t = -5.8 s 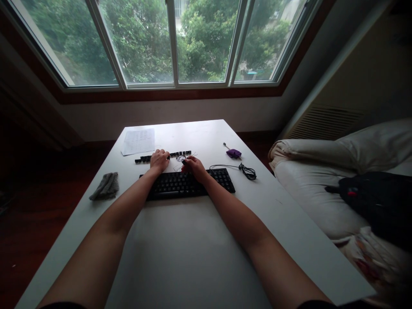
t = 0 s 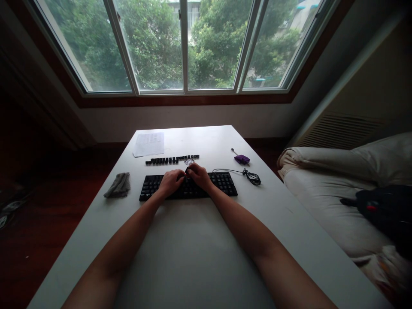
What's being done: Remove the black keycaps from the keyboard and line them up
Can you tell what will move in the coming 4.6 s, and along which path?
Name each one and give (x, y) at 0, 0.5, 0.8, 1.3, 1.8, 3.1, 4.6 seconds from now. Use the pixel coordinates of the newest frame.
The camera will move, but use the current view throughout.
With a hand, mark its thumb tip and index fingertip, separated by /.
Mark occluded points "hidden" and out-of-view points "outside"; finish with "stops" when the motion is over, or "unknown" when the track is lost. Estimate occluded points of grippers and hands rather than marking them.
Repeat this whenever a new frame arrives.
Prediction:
black keycap: hidden hidden (183, 174) (180, 173) (174, 167) (180, 160) (180, 161)
left hand: (183, 178)/(185, 176) (183, 179)/(185, 176) (182, 177)/(185, 175) (183, 176)/(184, 171) (176, 169)/(176, 167) (181, 162)/(182, 160) (184, 172)/(186, 171)

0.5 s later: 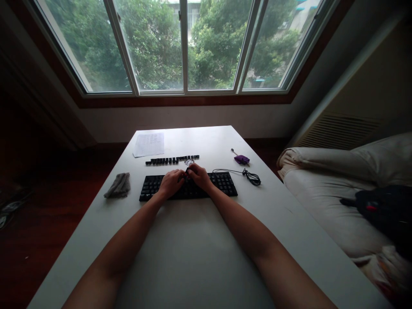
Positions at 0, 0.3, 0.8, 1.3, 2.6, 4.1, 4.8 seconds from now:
black keycap: hidden (183, 174) (180, 173) (174, 168) (180, 160) stops
left hand: (183, 179)/(185, 177) (182, 177)/(185, 175) (183, 177)/(184, 171) (176, 170)/(176, 167) (181, 163)/(182, 160) (184, 172)/(186, 172) (181, 176)/(182, 176)

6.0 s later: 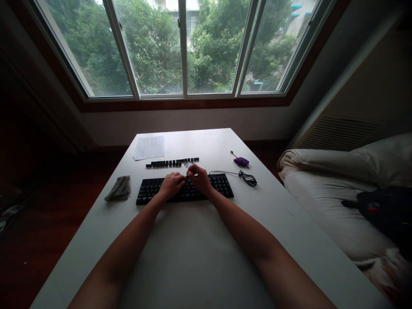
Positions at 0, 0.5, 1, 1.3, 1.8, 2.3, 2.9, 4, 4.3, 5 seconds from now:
left hand: (185, 182)/(186, 180) (185, 182)/(186, 180) (183, 179)/(185, 177) (181, 176)/(183, 174) (182, 177)/(184, 173) (181, 177)/(184, 174) (180, 177)/(184, 172) (182, 180)/(186, 175) stops
right hand: (189, 172)/(189, 173) (195, 169)/(195, 171) (191, 170)/(190, 171) (187, 174)/(187, 174) (188, 173)/(188, 172) (187, 174)/(187, 174) (187, 174)/(187, 174) (196, 166)/(196, 168) stops

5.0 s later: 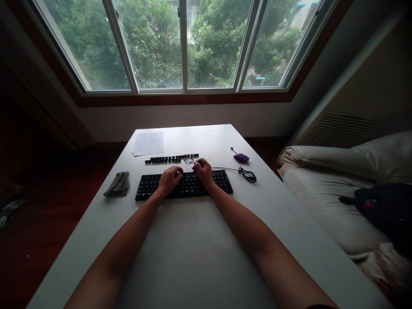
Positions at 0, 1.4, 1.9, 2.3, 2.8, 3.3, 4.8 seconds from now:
black keycap: (178, 173) (178, 170) (179, 169) (179, 169) (179, 169) (176, 166) (174, 165)
left hand: (181, 175)/(183, 172) (181, 171)/(180, 168) (182, 171)/(182, 167) (181, 171)/(182, 167) (181, 171)/(181, 167) (178, 169)/(178, 165) (177, 168)/(176, 164)

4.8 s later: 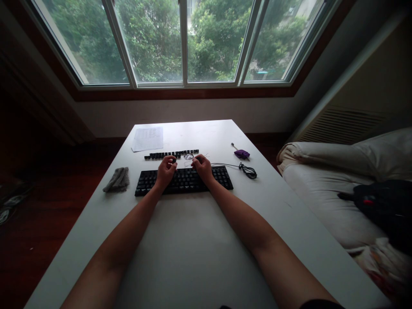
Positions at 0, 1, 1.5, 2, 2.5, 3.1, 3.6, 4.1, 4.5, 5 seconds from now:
black keycap: (173, 160) (175, 164) (175, 164) (175, 164) (178, 166) (180, 166) (180, 167) (180, 160) (185, 154) (184, 154)
left hand: (176, 164)/(176, 160) (176, 165)/(177, 161) (176, 165)/(178, 163) (176, 165)/(178, 163) (180, 166)/(181, 163) (181, 168)/(183, 164) (182, 169)/(183, 164) (181, 163)/(182, 161) (184, 157)/(185, 155) (184, 157)/(185, 155)

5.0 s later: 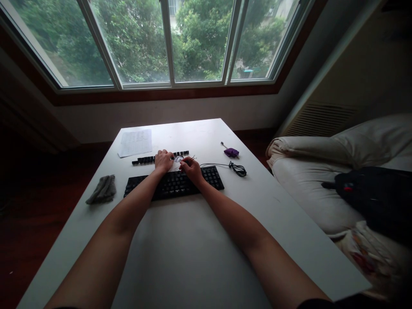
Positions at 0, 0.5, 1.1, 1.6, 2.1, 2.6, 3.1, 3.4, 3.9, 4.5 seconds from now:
left hand: (173, 160)/(174, 158) (172, 160)/(173, 157) (171, 160)/(173, 156) (171, 160)/(173, 156) (169, 160)/(173, 156) (172, 160)/(175, 158) (172, 160)/(175, 158) (172, 159)/(175, 157) (173, 171)/(174, 170) (171, 178)/(171, 176)
right hand: (181, 162)/(182, 164) (181, 163)/(182, 164) (182, 162)/(182, 164) (182, 163)/(182, 163) (182, 163)/(182, 164) (183, 163)/(182, 163) (182, 163)/(182, 164) (183, 163)/(182, 163) (186, 160)/(186, 156) (177, 164)/(175, 166)

